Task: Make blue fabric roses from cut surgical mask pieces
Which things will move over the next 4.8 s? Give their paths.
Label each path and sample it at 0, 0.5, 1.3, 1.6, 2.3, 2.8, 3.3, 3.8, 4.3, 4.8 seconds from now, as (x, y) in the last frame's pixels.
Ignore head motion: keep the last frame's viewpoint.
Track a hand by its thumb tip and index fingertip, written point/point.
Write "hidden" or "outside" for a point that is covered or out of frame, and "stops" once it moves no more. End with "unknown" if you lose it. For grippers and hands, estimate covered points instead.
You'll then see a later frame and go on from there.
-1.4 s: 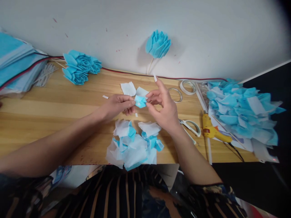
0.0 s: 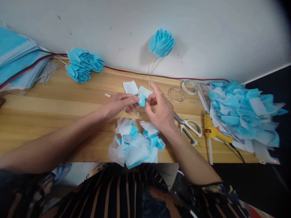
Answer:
small folded blue fabric petal: (142, 101) (137, 105) (134, 103) (135, 105) (136, 106) (135, 103) (136, 107) (143, 97) (139, 99) (138, 98)
short white tape strip: (149, 79) (139, 84) (144, 81) (142, 84) (140, 83) (149, 79) (145, 80) (158, 78) (149, 80) (154, 78)
left hand: (140, 99)/(138, 106) (140, 97)/(138, 103) (137, 98)/(135, 100) (140, 100)/(137, 102) (141, 101)/(138, 103) (138, 97)/(134, 101) (140, 101)/(138, 104) (145, 103)/(140, 104) (142, 104)/(137, 105) (140, 103)/(135, 105)
right hand: (149, 102)/(147, 81) (146, 104)/(139, 85) (143, 104)/(143, 82) (142, 105)/(139, 83) (143, 105)/(138, 84) (145, 104)/(147, 80) (143, 106)/(143, 81) (150, 99)/(156, 78) (146, 102)/(147, 81) (147, 100)/(152, 80)

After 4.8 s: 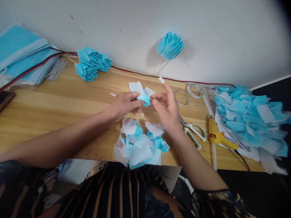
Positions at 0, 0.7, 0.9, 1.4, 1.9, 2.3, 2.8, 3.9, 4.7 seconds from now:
small folded blue fabric petal: (144, 99) (149, 100) (148, 100) (149, 101) (148, 102) (147, 104) (143, 103) (142, 102) (143, 100)
short white tape strip: (162, 80) (159, 82) (157, 82) (156, 83) (156, 82) (154, 83) (155, 81) (143, 93) (145, 92)
left hand: (146, 104)/(141, 105) (147, 98)/(144, 105) (147, 98)/(142, 102) (148, 101)/(142, 105) (149, 96)/(143, 105) (149, 102)/(144, 104) (143, 102)/(141, 102) (143, 103)/(141, 104) (143, 100)/(142, 105)
right hand: (153, 101)/(160, 81) (150, 103)/(156, 83) (150, 104)/(155, 83) (149, 102)/(154, 84) (149, 102)/(155, 84) (147, 104)/(153, 85) (148, 102)/(152, 85) (148, 105)/(144, 109) (149, 103)/(146, 107)

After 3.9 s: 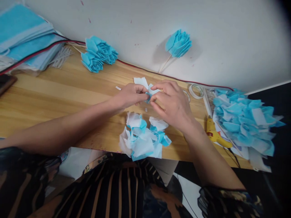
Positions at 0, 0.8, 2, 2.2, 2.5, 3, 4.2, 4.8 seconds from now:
small folded blue fabric petal: (148, 97) (150, 95) (148, 86) (150, 83) (152, 84) (156, 91) (154, 90) (154, 91)
short white tape strip: (151, 87) (152, 87) (148, 87) (151, 83) (151, 83) (155, 93) stops
left hand: (149, 98)/(147, 99) (150, 95)/(149, 99) (148, 84)/(145, 88) (150, 80)/(147, 85) (153, 83)/(149, 87) (156, 91)/(154, 89) (151, 91)/(146, 93) (152, 87)/(146, 92)
right hand: (154, 100)/(150, 103) (155, 98)/(152, 102) (168, 82)/(164, 76) (163, 84)/(165, 72) (153, 89)/(155, 76) (156, 96)/(158, 80) (160, 93)/(156, 80) (154, 96)/(154, 83)

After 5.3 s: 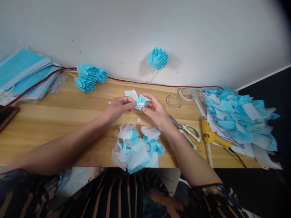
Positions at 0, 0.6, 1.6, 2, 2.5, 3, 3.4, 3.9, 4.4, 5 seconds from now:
small folded blue fabric petal: (140, 104) (141, 107) (140, 102) (139, 104) (139, 104) (139, 104) (136, 100) hidden hidden (133, 100)
short white tape strip: (140, 104) (141, 107) (140, 105) (140, 106) (139, 105) (141, 104) (147, 99) (73, 102) (78, 122) (78, 122)
right hand: (142, 108)/(141, 94) (145, 104)/(144, 95) (142, 107)/(141, 109) (142, 107)/(141, 110) (142, 107)/(140, 110) (144, 106)/(142, 109) (153, 101)/(151, 105) (80, 98)/(80, 104) (73, 82)/(71, 84) (139, 95)/(139, 91)

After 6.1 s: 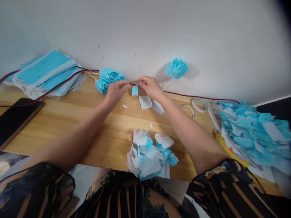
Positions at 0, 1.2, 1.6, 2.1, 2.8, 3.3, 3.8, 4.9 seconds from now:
white tape backing scrap: (125, 107) (125, 107) (125, 107) (125, 107) (125, 107) (125, 107) hidden (103, 114)
left hand: (130, 86)/(130, 86) (125, 84)/(127, 80) (125, 85)/(127, 81) (126, 88)/(128, 87) (127, 92)/(133, 90) (128, 99)/(128, 100) (101, 113)/(103, 114) (90, 115)/(102, 116)
right hand: (139, 84)/(134, 83) (137, 85)/(137, 88) (140, 85)/(135, 86) (142, 86)/(137, 86) (140, 86)/(134, 87) (159, 97)/(153, 90) (181, 126)/(176, 121) unknown

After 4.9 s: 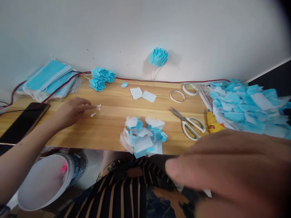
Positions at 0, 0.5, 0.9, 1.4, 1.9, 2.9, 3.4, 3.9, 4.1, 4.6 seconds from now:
white square mask piece: (136, 93) (136, 93) (136, 93) (136, 93) (137, 92) (134, 93) (140, 99) (142, 100) (143, 101) (141, 97)
pale blue-white rectangular mask piece: (149, 96) (149, 96) (149, 96) (149, 96) (149, 96) (140, 92) (149, 94) (140, 99) (143, 96) (151, 95)
left hand: (88, 109)/(99, 109) (99, 111)/(103, 103) (111, 106)/(114, 96) (130, 101)/(132, 99) (135, 99)/(136, 99) (127, 79)/(130, 76) (137, 96)/(141, 84) (137, 99)/(143, 90) (139, 97)/(143, 95) (138, 94)/(138, 101)

